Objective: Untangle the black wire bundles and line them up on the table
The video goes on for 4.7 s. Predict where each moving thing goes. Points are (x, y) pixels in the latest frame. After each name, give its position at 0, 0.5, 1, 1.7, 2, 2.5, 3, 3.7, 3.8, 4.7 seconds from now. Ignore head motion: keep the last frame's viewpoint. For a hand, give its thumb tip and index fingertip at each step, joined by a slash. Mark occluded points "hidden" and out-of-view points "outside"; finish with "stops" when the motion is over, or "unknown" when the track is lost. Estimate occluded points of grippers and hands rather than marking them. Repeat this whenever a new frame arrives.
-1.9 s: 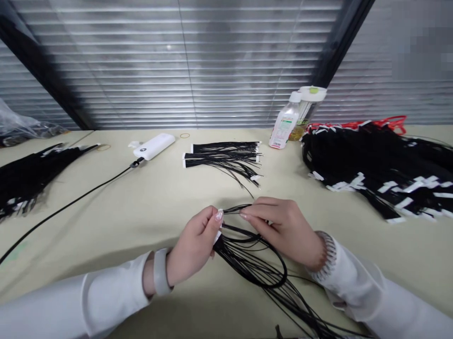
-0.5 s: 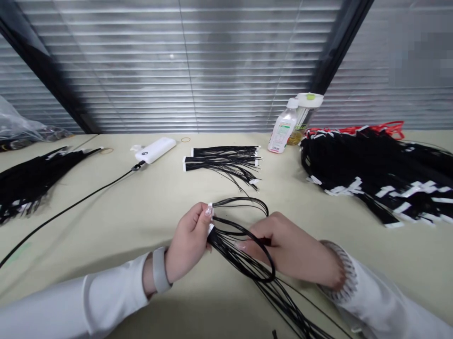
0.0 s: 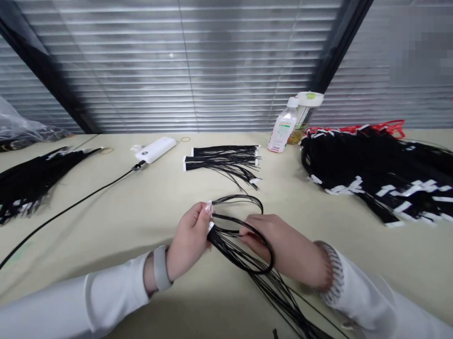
looped black wire bundle with white connectors: (241, 243) (245, 249) (245, 251) (246, 253) (246, 254) (250, 262) (253, 268) (255, 264) (252, 256) (250, 250)
left hand: (214, 204)/(212, 222) (219, 206)/(214, 226) (218, 208)/(214, 228) (219, 209)/(215, 229) (219, 210)/(215, 230) (226, 218)/(220, 235) (228, 223)/(223, 239) (232, 221)/(223, 236) (227, 215)/(220, 231) (218, 212)/(217, 225)
right hand: (243, 232)/(250, 245) (273, 195)/(264, 189) (246, 219)/(250, 230) (249, 220)/(257, 234) (248, 221)/(256, 236) (240, 223)/(244, 236) (244, 224)/(249, 239) (247, 217)/(246, 222) (248, 217)/(250, 212) (236, 236)/(252, 253)

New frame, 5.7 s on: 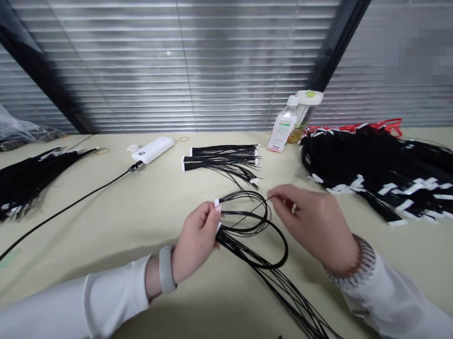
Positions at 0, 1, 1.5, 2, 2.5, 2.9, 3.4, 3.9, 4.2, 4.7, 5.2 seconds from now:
looped black wire bundle with white connectors: (251, 241) (251, 253) (254, 255) (253, 257) (256, 264) (249, 250) (251, 248) (250, 243) (252, 246) (254, 255) (259, 264)
left hand: (222, 206)/(219, 223) (219, 207)/(216, 230) (222, 210)/(218, 232) (223, 211)/(220, 233) (229, 216)/(224, 235) (217, 206)/(217, 223) (220, 207)/(219, 225) (220, 204)/(217, 223) (222, 206)/(219, 225) (223, 211)/(220, 231) (229, 219)/(224, 239)
right hand: (273, 201)/(267, 199) (255, 219)/(260, 232) (256, 221)/(259, 235) (255, 222)/(258, 236) (251, 225)/(250, 227) (253, 245)/(279, 263) (245, 242)/(264, 261) (277, 205)/(271, 206) (314, 175)/(312, 159) (256, 220)/(261, 234) (253, 223)/(259, 239)

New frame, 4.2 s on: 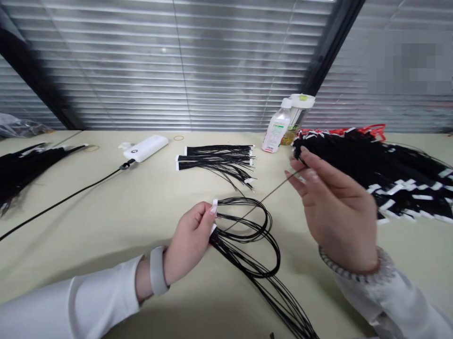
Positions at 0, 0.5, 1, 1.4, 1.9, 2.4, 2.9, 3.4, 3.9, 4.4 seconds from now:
looped black wire bundle with white connectors: (246, 245) (248, 254) (253, 263) (254, 264) (254, 264) (256, 268) (250, 258) (243, 239) (246, 245) (249, 255)
left hand: (217, 206)/(213, 225) (218, 211)/(214, 231) (223, 218)/(218, 238) (224, 221)/(219, 240) (224, 222)/(220, 239) (227, 225)/(222, 243) (220, 215)/(217, 233) (209, 202)/(210, 221) (211, 206)/(212, 224) (217, 213)/(216, 230)
right hand: (307, 176)/(305, 160) (250, 219)/(255, 233) (247, 222)/(253, 238) (247, 224)/(251, 240) (248, 226)/(253, 242) (248, 224)/(252, 241) (247, 225)/(247, 216) (263, 228)/(263, 235) (239, 244)/(256, 265) (240, 249)/(248, 263)

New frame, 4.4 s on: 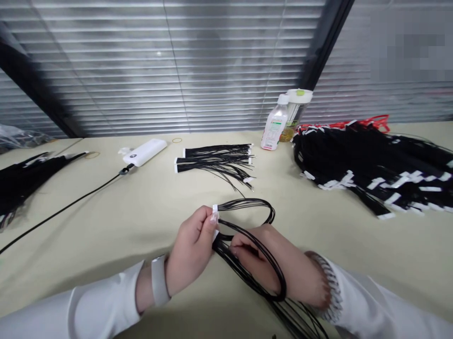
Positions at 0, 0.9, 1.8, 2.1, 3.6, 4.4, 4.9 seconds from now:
looped black wire bundle with white connectors: (249, 256) (246, 243) (248, 254) (248, 255) (252, 267) (247, 250) (248, 252)
left hand: (215, 214)/(215, 232) (214, 204)/(214, 223) (216, 211)/(214, 232) (216, 211)/(213, 232) (226, 221)/(221, 239) (215, 206)/(214, 226) (215, 209)/(214, 229)
right hand: (240, 250)/(248, 265) (306, 188)/(296, 175) (251, 220)/(254, 233) (250, 221)/(252, 234) (247, 224)/(246, 236) (250, 232)/(268, 240) (236, 248)/(259, 260)

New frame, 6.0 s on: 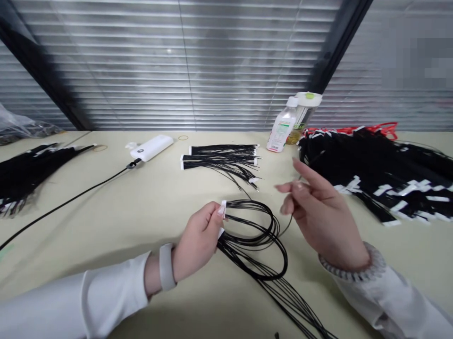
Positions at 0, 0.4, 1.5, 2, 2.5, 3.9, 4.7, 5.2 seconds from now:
left hand: (225, 206)/(222, 225) (226, 209)/(222, 230) (226, 210)/(222, 230) (225, 209)/(221, 229) (226, 208)/(220, 230) (215, 201)/(216, 222) (219, 207)/(219, 226) (222, 207)/(221, 226)
right hand: (292, 184)/(292, 163) (258, 214)/(259, 227) (258, 216)/(265, 233) (259, 217)/(261, 231) (262, 214)/(261, 223) (255, 237)/(282, 254) (237, 248)/(250, 267) (239, 244)/(246, 260)

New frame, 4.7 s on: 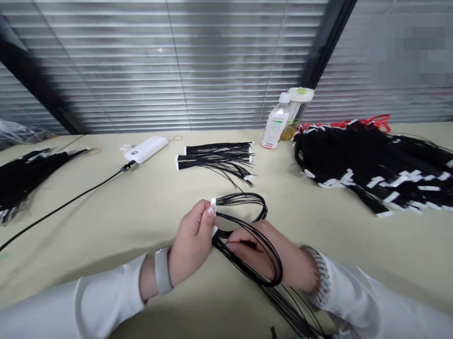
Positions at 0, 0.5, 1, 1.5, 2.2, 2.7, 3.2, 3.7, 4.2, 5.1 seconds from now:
looped black wire bundle with white connectors: (248, 247) (249, 247) (249, 243) (249, 246) (248, 251) (248, 252) (248, 253) (251, 260) (246, 240) (248, 247)
left hand: (213, 206)/(213, 224) (216, 206)/(215, 224) (217, 205)/(215, 224) (218, 206)/(217, 225) (219, 208)/(216, 228) (219, 208)/(216, 229) (220, 208)/(216, 230) (226, 214)/(221, 233) (212, 201)/(213, 222) (217, 206)/(217, 224)
right hand: (232, 245)/(245, 264) (234, 242)/(241, 257) (252, 226)/(255, 235) (282, 191)/(277, 176) (247, 215)/(253, 225) (248, 214)/(251, 225) (249, 216)/(245, 223) (248, 218)/(245, 229) (245, 236)/(271, 252) (231, 237)/(245, 253)

